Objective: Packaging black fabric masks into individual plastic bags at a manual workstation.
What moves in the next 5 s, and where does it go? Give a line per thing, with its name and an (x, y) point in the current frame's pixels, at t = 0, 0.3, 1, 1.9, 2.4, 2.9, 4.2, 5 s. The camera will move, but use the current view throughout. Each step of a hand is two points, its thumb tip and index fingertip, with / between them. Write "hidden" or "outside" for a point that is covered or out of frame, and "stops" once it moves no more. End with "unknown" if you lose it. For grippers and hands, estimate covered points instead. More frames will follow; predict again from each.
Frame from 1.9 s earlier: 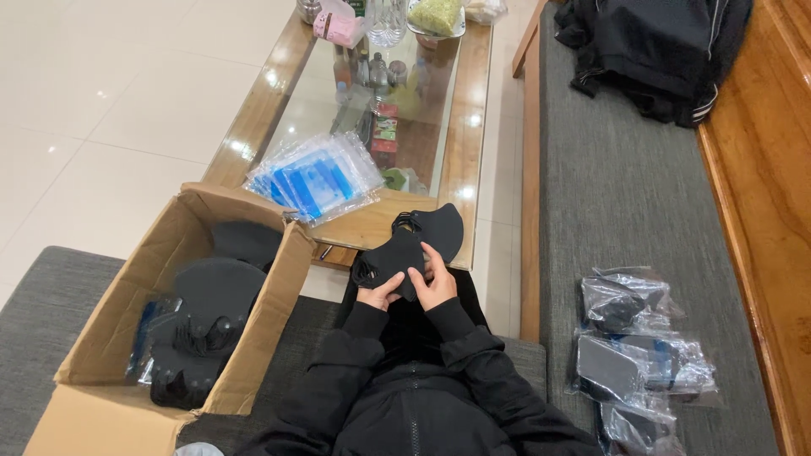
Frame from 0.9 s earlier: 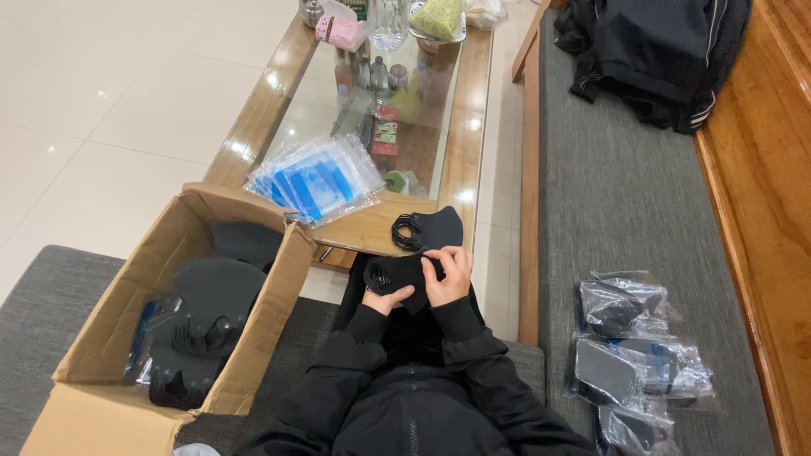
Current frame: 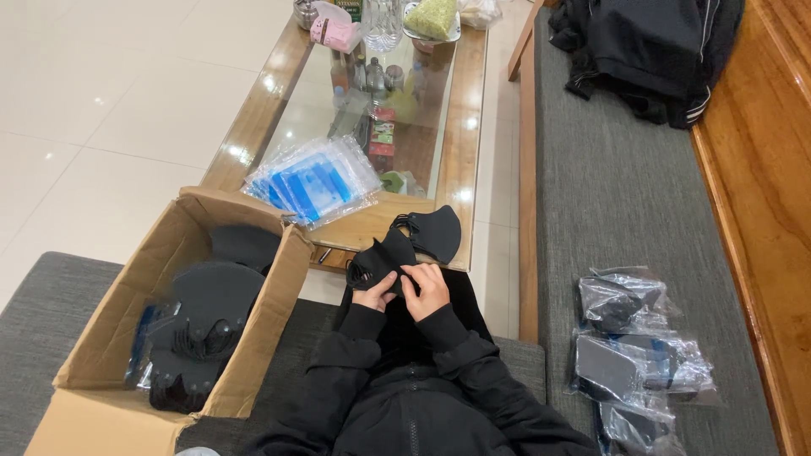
stack of black fabric masks: (380, 261) (381, 265) (380, 266) (376, 259) (379, 259) (383, 260) (396, 265) (398, 278)
black fabric mask: hidden hidden (401, 251) (430, 227) stops
left hand: (399, 272)/(382, 265) (411, 281)/(394, 269) (404, 276)/(380, 262) (392, 273)/(377, 264) (401, 275)/(382, 266) (400, 270)/(380, 257) (414, 277)/(394, 267) (420, 288)/(401, 276)
right hand: (403, 274)/(401, 266) (409, 271)/(409, 265) (411, 266)/(410, 260) (445, 243)/(450, 238) (446, 241)/(460, 229) (444, 243)/(454, 230) (415, 268)/(429, 240) (418, 260)/(419, 244)

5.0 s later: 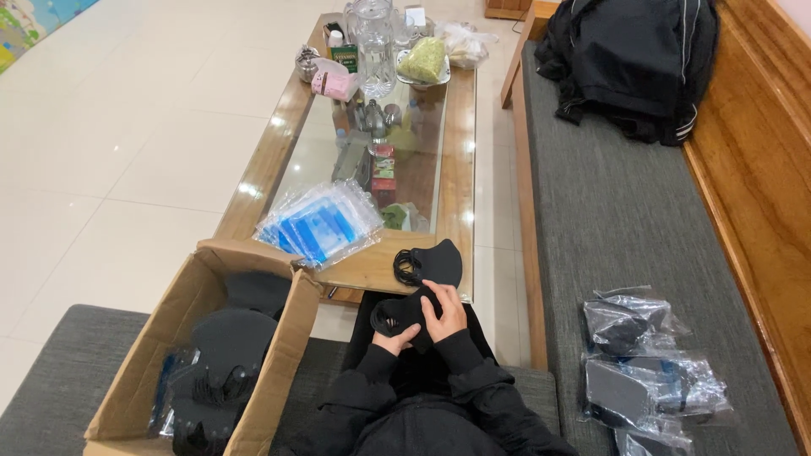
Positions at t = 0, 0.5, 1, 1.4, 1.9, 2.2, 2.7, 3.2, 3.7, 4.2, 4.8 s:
stack of black fabric masks: (404, 315) (394, 311) (385, 304) (385, 300) (387, 294) (385, 292) (384, 290) (384, 291) (386, 290) (391, 293) (397, 295)
black fabric mask: hidden hidden hidden hidden hidden (406, 277) (420, 254) (432, 254) stops
left hand: (427, 324)/(408, 311) (421, 317)/(404, 305) (404, 304)/(390, 301) (403, 301)/(387, 295) (405, 297)/(387, 289) (414, 305)/(401, 294) (406, 303)/(389, 290) (399, 300)/(385, 287) (406, 308)/(393, 294) (405, 302)/(385, 289) (417, 307)/(399, 294)
right hand: (422, 297)/(422, 281) (413, 298)/(418, 298) (410, 309)/(409, 302) (410, 308)/(410, 302) (408, 304)/(413, 298) (412, 298)/(412, 294) (439, 272)/(440, 269) (447, 265)/(450, 266) (447, 265)/(457, 255) (431, 273)/(435, 267) (418, 288)/(429, 263)

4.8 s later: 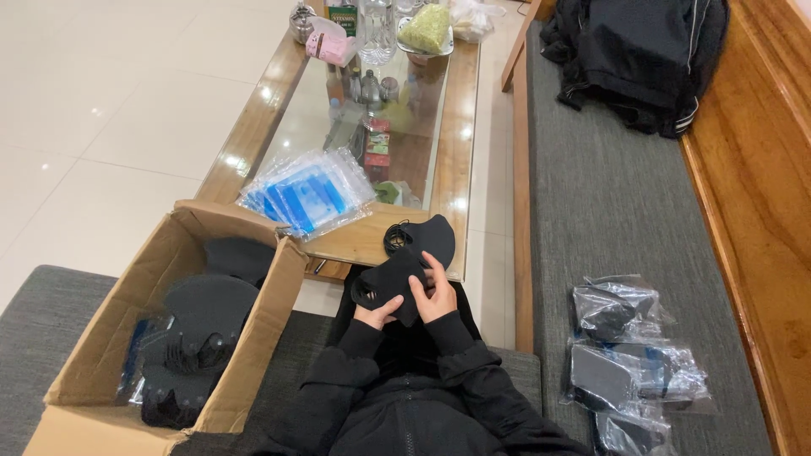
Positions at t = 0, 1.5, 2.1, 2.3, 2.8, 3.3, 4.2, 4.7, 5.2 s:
stack of black fabric masks: (389, 284) (376, 279) (377, 279) (376, 280) (372, 280) (374, 278) (379, 282) stops
black fabric mask: hidden hidden hidden hidden (397, 265) (423, 235) (426, 240) stops
left hand: (409, 297)/(390, 283) (399, 290)/(376, 276) (401, 293)/(377, 277) (401, 293)/(380, 278) (401, 293)/(382, 277) (387, 286)/(377, 281) (395, 288)/(379, 276) stops
right hand: (412, 278)/(424, 253) (398, 291)/(402, 284) (400, 292)/(403, 287) (401, 294)/(402, 285) (399, 290)/(398, 285) (438, 255)/(442, 251) (442, 257)/(446, 245) (441, 257)/(444, 245) (406, 283)/(413, 257)

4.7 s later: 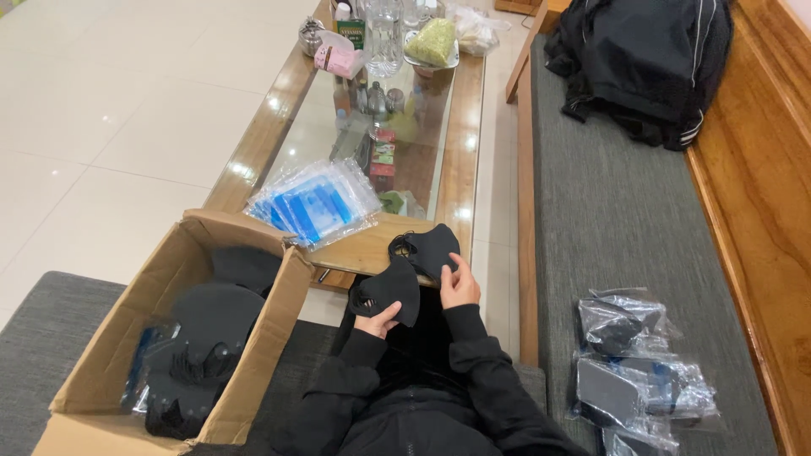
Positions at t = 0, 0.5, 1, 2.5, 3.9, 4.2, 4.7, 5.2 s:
black fabric mask: hidden hidden hidden hidden (400, 271) (431, 249) stops
left hand: (401, 301)/(383, 288) (404, 298)/(387, 286) (414, 304)/(394, 290) (410, 304)/(391, 292) (403, 300)/(389, 290) (391, 291)/(389, 298) (396, 298)/(392, 302) (397, 308)/(383, 299)
right hand: (446, 268)/(450, 256) (411, 294)/(419, 267) (415, 285)/(422, 261) (408, 290)/(411, 286) (419, 279)/(423, 271) (442, 264)/(447, 261) (447, 261)/(453, 257) (445, 264)/(450, 252)

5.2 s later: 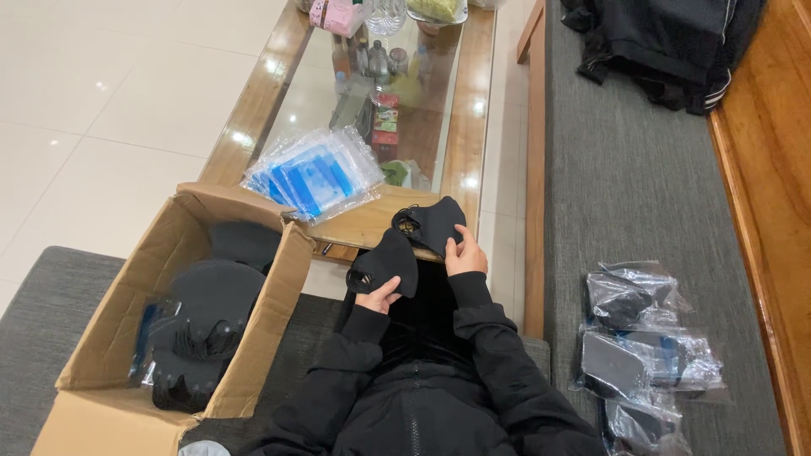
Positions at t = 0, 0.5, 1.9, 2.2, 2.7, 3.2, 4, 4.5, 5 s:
stack of black fabric masks: (385, 266) (392, 271) (395, 281) (393, 278) (388, 269) (386, 265) (387, 265) (390, 266) (397, 270)
black fabric mask: hidden hidden hidden hidden (407, 252) (432, 223) (439, 224) (439, 222) (446, 223)
left hand: (401, 285)/(387, 275) (407, 281)/(393, 269) (419, 290)/(407, 279) (416, 285)/(402, 273) (408, 278)/(387, 262) (401, 285)/(390, 281) (402, 282)/(394, 278) (405, 281)/(392, 271) (414, 281)/(395, 270)
right hand: (451, 240)/(456, 227) (446, 246)/(451, 233) (416, 266)/(419, 265) (417, 270)/(418, 264) (411, 279)/(413, 273) (449, 242)/(450, 239) (460, 237)/(470, 227) (427, 246)/(432, 222) (429, 248)/(433, 223)

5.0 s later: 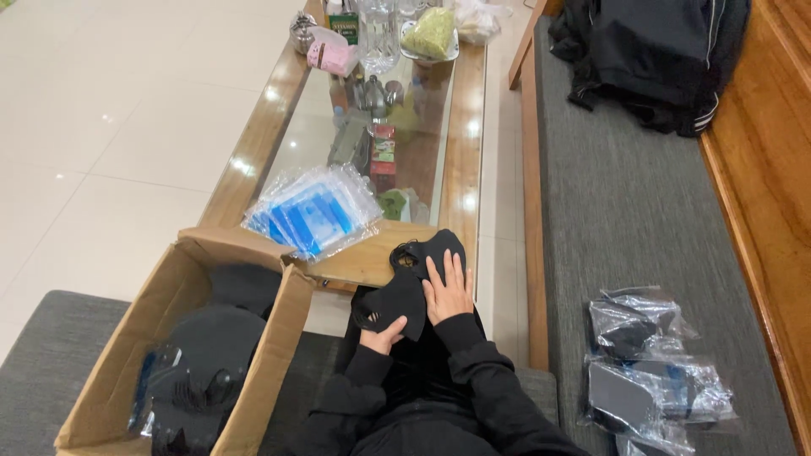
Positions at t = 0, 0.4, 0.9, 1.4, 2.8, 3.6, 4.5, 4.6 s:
stack of black fabric masks: (393, 304) (398, 311) (401, 321) (390, 306) (365, 330) (379, 321) (403, 310) (402, 310)
black fabric mask: hidden hidden hidden hidden (406, 305) (442, 261) (446, 254) (446, 254)
left hand: (410, 316)/(391, 303) (422, 322)/(405, 310) (424, 328)/(408, 318) (405, 313)/(395, 303) (375, 339)/(342, 339) (393, 330)/(368, 326) (414, 321)/(402, 307) (412, 321)/(400, 307)
right hand: (424, 282)/(427, 257) (415, 299)/(422, 271) (422, 302)/(423, 287) (421, 300)/(420, 290) (429, 301)/(428, 294) (459, 277)/(468, 265) (433, 294)/(434, 273) (431, 295)/(432, 274)

